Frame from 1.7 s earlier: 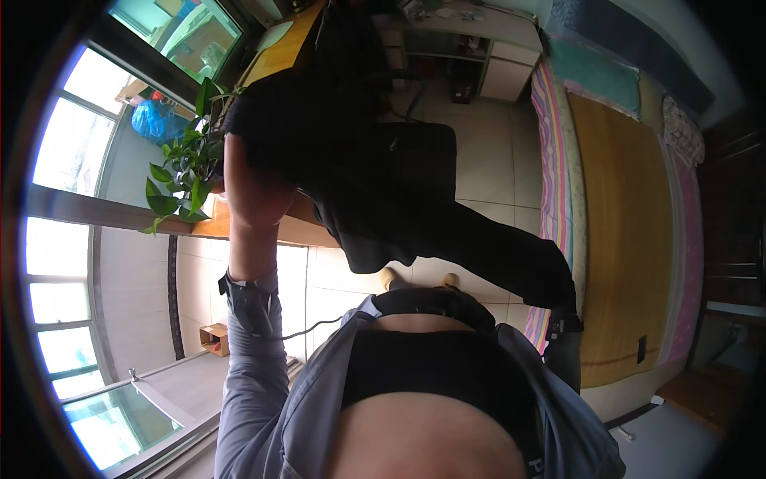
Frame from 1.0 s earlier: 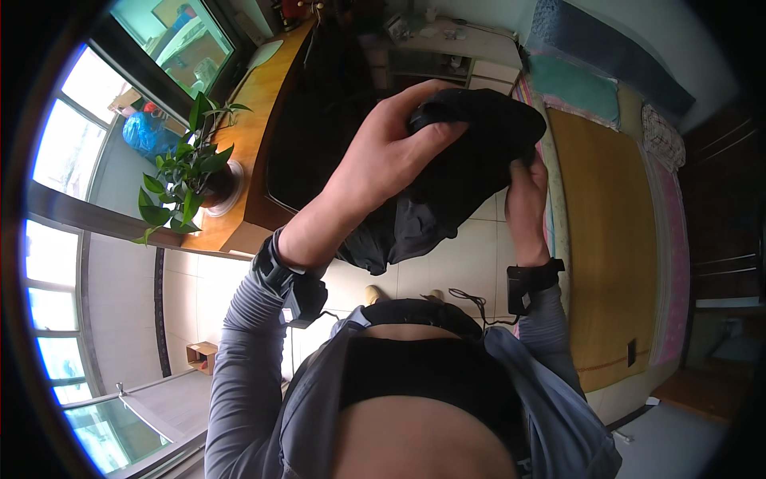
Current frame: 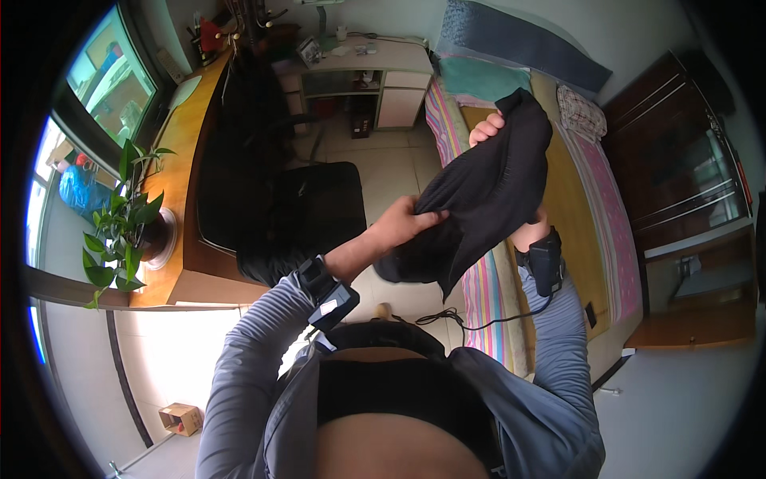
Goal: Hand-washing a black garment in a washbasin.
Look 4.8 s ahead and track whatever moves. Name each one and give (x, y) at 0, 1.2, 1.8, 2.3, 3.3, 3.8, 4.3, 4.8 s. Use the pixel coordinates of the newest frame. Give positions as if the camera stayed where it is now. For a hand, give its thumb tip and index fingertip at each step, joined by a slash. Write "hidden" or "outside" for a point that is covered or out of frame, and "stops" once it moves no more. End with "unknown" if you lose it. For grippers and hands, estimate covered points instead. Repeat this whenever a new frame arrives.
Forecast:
black garment: (485, 198) (417, 209) (463, 213) (520, 284) (582, 433) (619, 454) (644, 420) (661, 374)
left hand: (445, 218)/(434, 205) (372, 204)/(385, 196) (399, 196)/(410, 200) (481, 227)/(500, 239) (605, 389)/(601, 392) (613, 445)/(625, 436) (657, 404)/(652, 409) (678, 365)/(673, 371)
right hand: (519, 127)/(503, 117) (485, 189)/(476, 180) (539, 208)/(529, 202) (548, 327)/(552, 322) (591, 457)/(591, 448) (635, 457)/(636, 449) (643, 431)/(644, 429) (644, 382)/(650, 375)

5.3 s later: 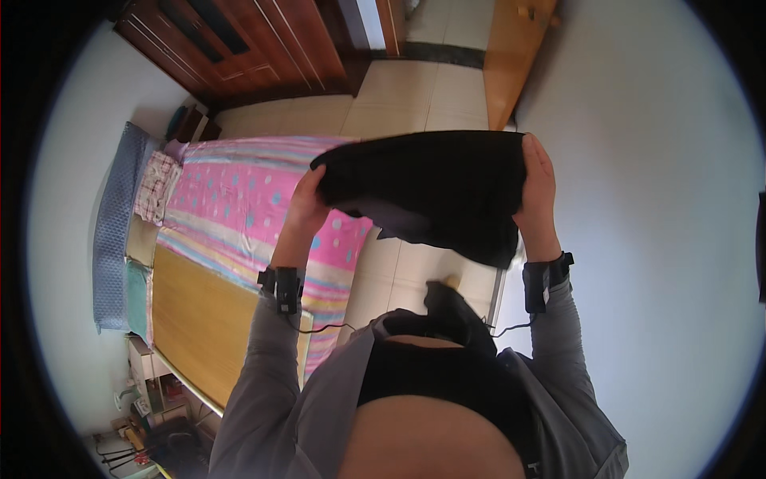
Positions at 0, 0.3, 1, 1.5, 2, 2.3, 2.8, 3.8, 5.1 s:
black garment: (429, 189) (431, 83) outside outside outside outside outside outside outside
left hand: (322, 164)/(341, 159) (332, 96)/(339, 93) outside outside outside outside outside outside outside
right hand: (525, 140)/(506, 136) (488, 10)/(475, 12) outside outside outside outside outside outside outside

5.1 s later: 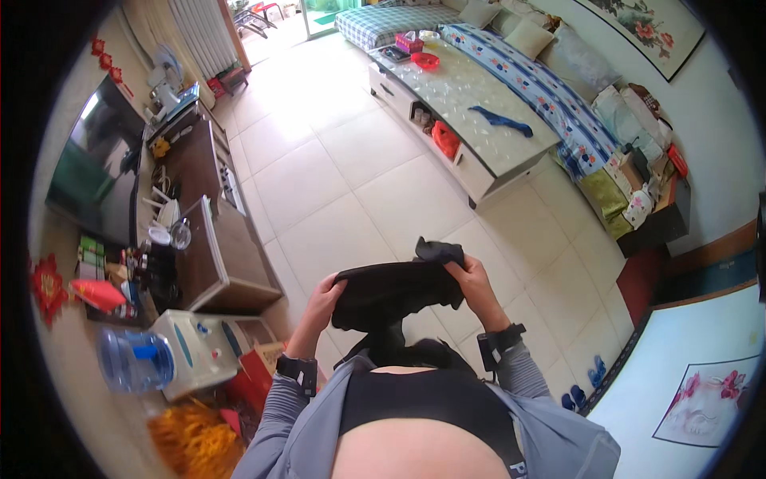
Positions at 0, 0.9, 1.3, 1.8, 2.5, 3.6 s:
black garment: (395, 291) (332, 82) (312, 43) (308, 24) outside (263, 2)
left hand: (345, 279)/(353, 279) (297, 77)/(303, 80) (318, 29)/(322, 32) (284, 21)/(287, 24) (285, 3)/(284, 6) outside
right hand: (445, 264)/(439, 263) (356, 70)/(358, 72) (316, 52)/(316, 54) (308, 19)/(306, 23) outside outside/(278, 2)

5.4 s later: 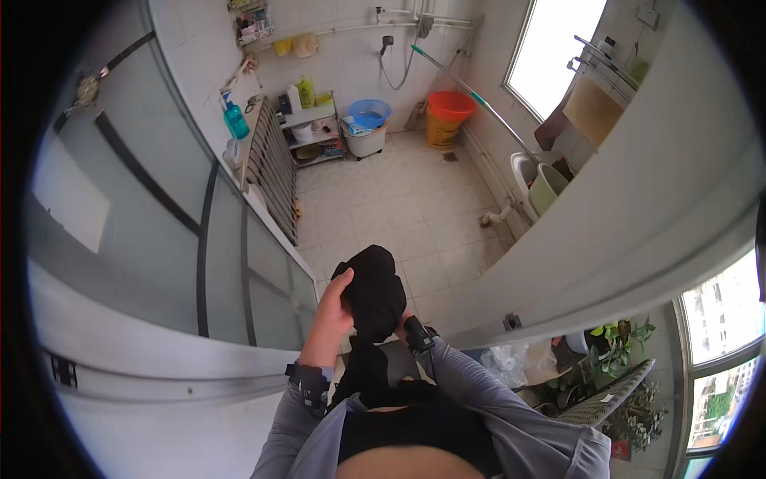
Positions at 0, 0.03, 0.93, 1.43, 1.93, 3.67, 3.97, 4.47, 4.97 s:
black garment: (372, 291) (371, 280) (530, 139) (569, 179) (545, 211) (537, 218) (546, 208) (537, 227) (541, 204)
left hand: (350, 275)/(364, 271) (348, 256)/(361, 252) (522, 108)/(529, 112) (564, 156)/(569, 163) (537, 212)/(551, 217) (539, 215)/(542, 214) (543, 203)/(545, 204) (534, 220)/(539, 222) (550, 210)/(551, 213)
right hand: (383, 291)/(368, 294) (381, 279)/(366, 281) (551, 160)/(547, 154) (588, 191)/(586, 199) (548, 209)/(566, 212) (548, 218)/(552, 221) (548, 210)/(555, 214) (542, 226)/(552, 232) (544, 202)/(555, 203)

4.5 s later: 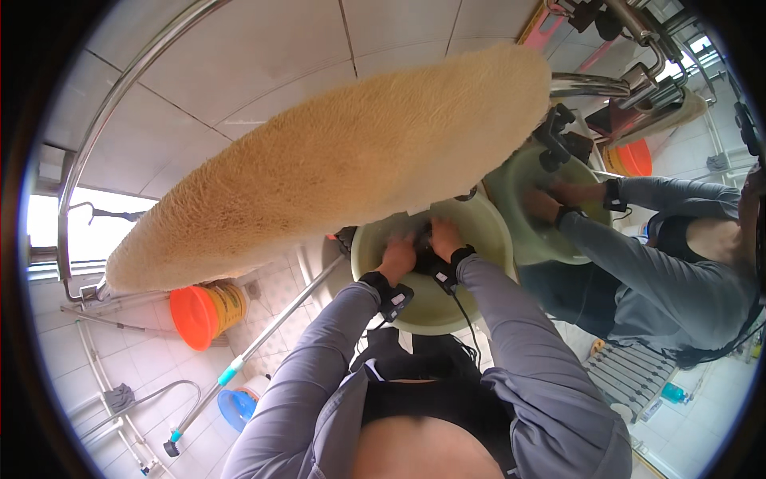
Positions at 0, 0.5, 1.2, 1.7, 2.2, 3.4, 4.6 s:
black garment: (425, 248) (412, 262) (420, 246) (417, 266) (424, 250) (401, 263) (417, 253)
left hand: (413, 251)/(408, 236) (414, 237)/(405, 223) (411, 239)/(405, 227) (406, 236)/(416, 237) (407, 231)/(409, 229) (398, 227)/(411, 232) (408, 258)/(403, 241)
right hand: (426, 241)/(432, 221) (425, 272)/(423, 248) (432, 229)/(430, 221) (388, 261)/(399, 255) (444, 217)/(451, 207) (380, 270)/(391, 258) (422, 256)/(423, 227)

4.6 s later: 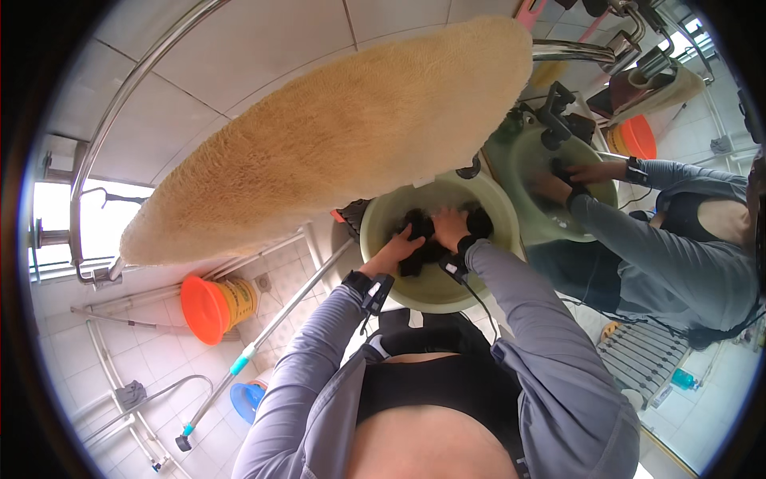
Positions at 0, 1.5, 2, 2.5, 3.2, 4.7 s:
black garment: (427, 237) (427, 228) (424, 233) (430, 256) (430, 235) (431, 238)
left hand: (419, 242)/(413, 225) (412, 232)/(394, 219) (405, 212)/(405, 211) (433, 247)/(443, 224) (411, 236)/(395, 224) (413, 235)/(413, 230)
right hand: (432, 241)/(433, 212) (432, 241)/(432, 205) (417, 231)/(419, 217) (421, 232)/(425, 229) (440, 236)/(445, 205) (453, 245)/(450, 225)

